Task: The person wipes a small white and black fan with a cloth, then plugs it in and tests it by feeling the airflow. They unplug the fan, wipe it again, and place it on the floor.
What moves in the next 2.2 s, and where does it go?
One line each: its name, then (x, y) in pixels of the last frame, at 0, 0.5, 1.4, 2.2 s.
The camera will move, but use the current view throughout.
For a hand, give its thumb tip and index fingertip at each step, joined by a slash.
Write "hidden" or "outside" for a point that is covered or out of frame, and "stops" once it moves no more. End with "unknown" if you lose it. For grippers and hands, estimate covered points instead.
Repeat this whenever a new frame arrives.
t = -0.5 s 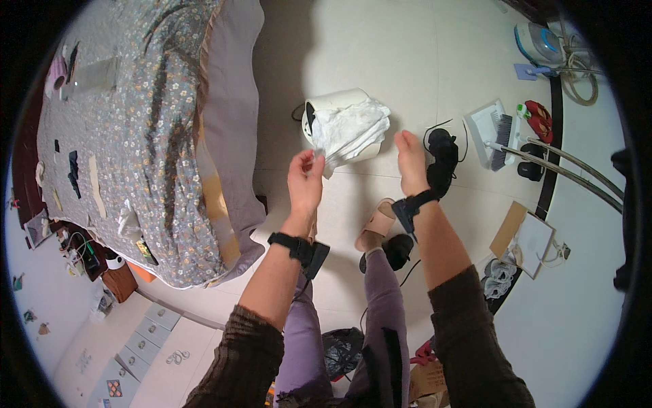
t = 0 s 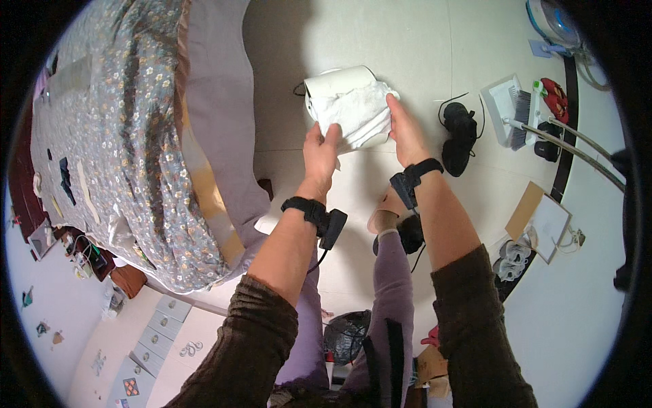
small white and black fan: (342, 97) (341, 206) (188, 291) (171, 249)
white cloth: (357, 115) (361, 217) (204, 299) (183, 260)
left hand: (336, 126)/(332, 126) (348, 231)/(331, 215) (208, 305)/(204, 293) (180, 266)/(184, 260)
right hand: (388, 94)/(381, 100) (386, 218)/(382, 213) (200, 305)/(206, 304) (180, 255)/(186, 257)

